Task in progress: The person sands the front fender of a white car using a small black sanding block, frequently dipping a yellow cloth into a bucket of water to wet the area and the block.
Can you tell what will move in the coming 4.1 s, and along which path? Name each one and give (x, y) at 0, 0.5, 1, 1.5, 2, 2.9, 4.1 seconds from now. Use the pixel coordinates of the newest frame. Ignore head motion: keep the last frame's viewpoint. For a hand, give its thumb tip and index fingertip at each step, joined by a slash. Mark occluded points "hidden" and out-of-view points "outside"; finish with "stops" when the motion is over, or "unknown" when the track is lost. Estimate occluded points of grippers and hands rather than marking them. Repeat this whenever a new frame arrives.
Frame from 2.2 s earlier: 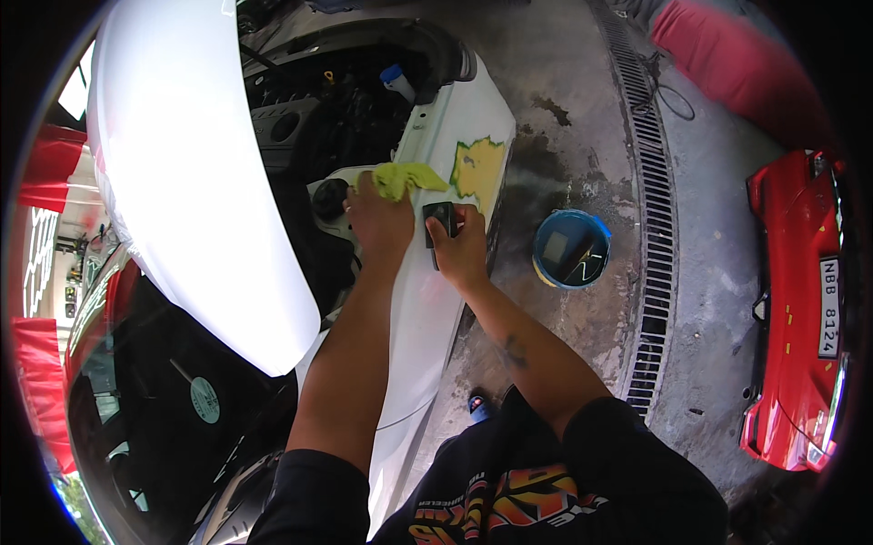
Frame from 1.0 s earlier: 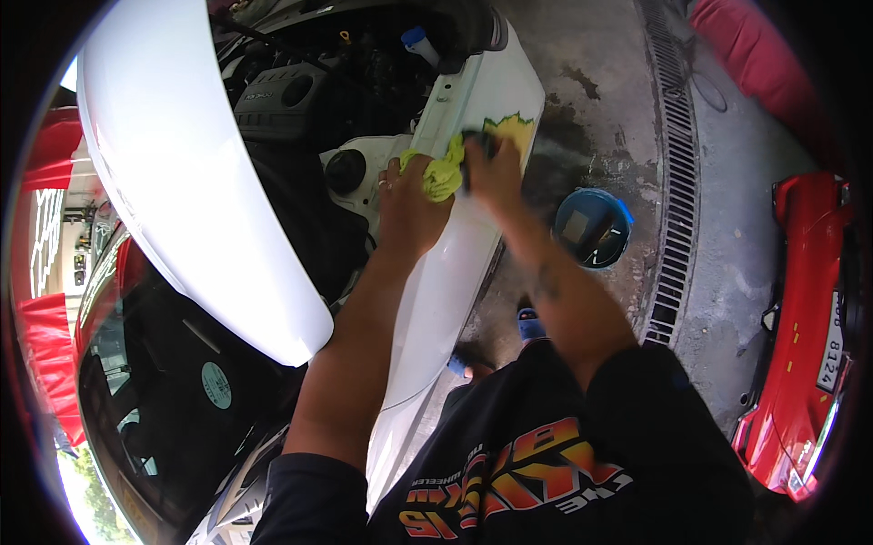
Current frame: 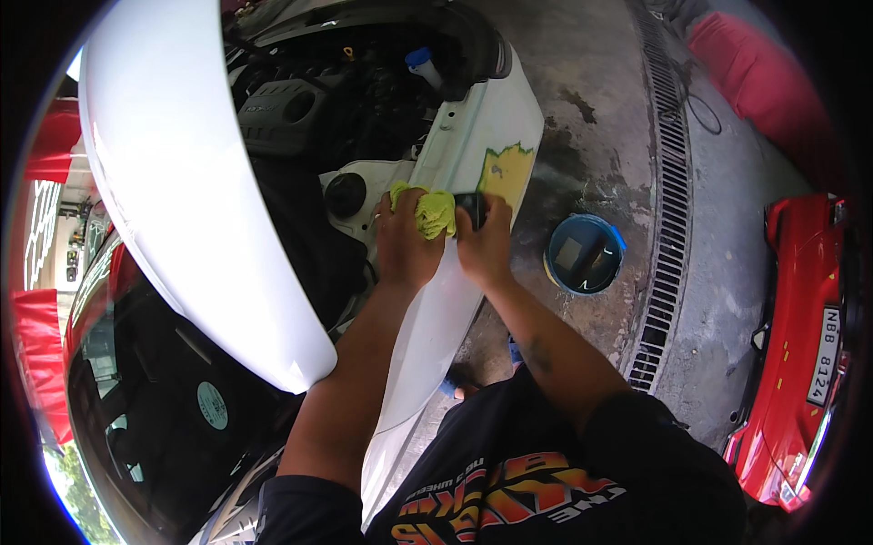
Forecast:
small black sanding block: (469, 213) (502, 155) (502, 123) (480, 178) (468, 226) (481, 182) (490, 167)
yellow cloth: (430, 211) (448, 202) (439, 197) (434, 203) (427, 210) (431, 204) (436, 205)
right hand: (457, 202)/(483, 188) (475, 156)/(500, 148) (491, 122)/(514, 124) (470, 174)/(497, 162) (457, 216)/(482, 191) (471, 183)/(494, 166) (475, 169)/(496, 160)

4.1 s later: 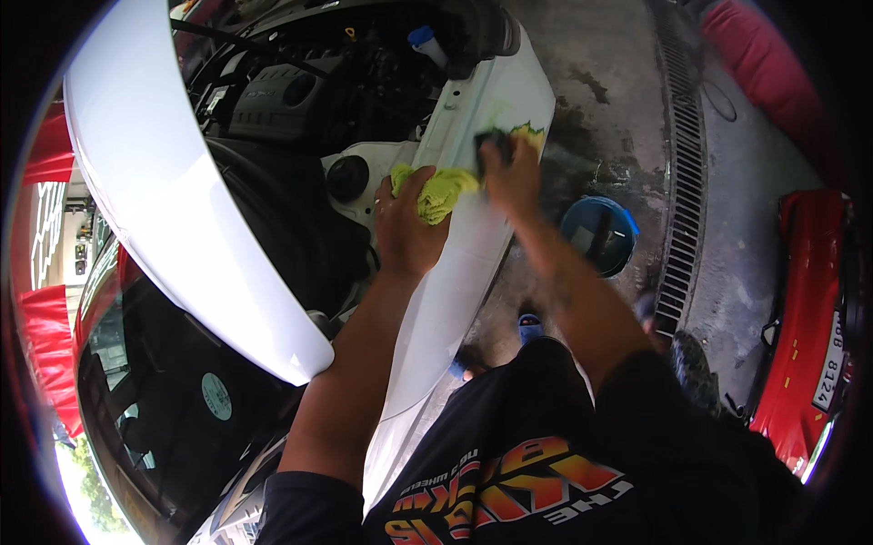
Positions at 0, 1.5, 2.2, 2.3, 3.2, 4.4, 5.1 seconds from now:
small black sanding block: (492, 150) (477, 206) (492, 204) (498, 167) (510, 104) (496, 129) (468, 189)
left hand: (440, 205)/(429, 169) (455, 212)/(421, 174) (442, 185)/(423, 157) (439, 200)/(415, 173) (446, 200)/(418, 178) stops
right hand: (476, 152)/(499, 142) (474, 201)/(499, 179) (486, 196)/(502, 183) (488, 166)/(505, 157) (490, 106)/(519, 108) (477, 131)/(507, 128) (462, 172)/(492, 156)

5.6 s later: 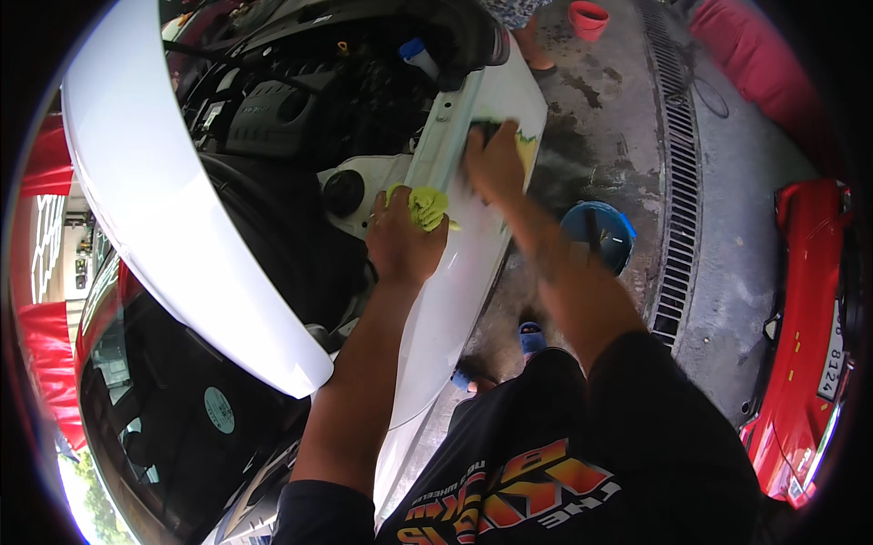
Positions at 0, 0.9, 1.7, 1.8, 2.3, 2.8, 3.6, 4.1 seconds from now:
small black sanding block: (484, 138) (514, 101) (508, 118) (496, 141) (478, 202) (484, 146) (643, 387) (637, 320)
yellow cloth: (424, 207) (442, 196) (440, 198) (435, 201) (431, 202) (426, 203) (504, 174) (485, 278)
left hand: (448, 209)/(419, 186) (454, 209)/(426, 185) (447, 207)/(419, 185) (445, 207)/(417, 186) (443, 214)/(414, 189) (432, 209)/(405, 188) (501, 180)/(517, 164) (480, 289)/(498, 279)
right hand: (482, 133)/(513, 126) (503, 98)/(528, 104) (488, 125)/(515, 121) (482, 138)/(510, 130) (469, 194)/(493, 174) (470, 151)/(498, 131) (647, 375)/(654, 373) (644, 307)/(646, 313)

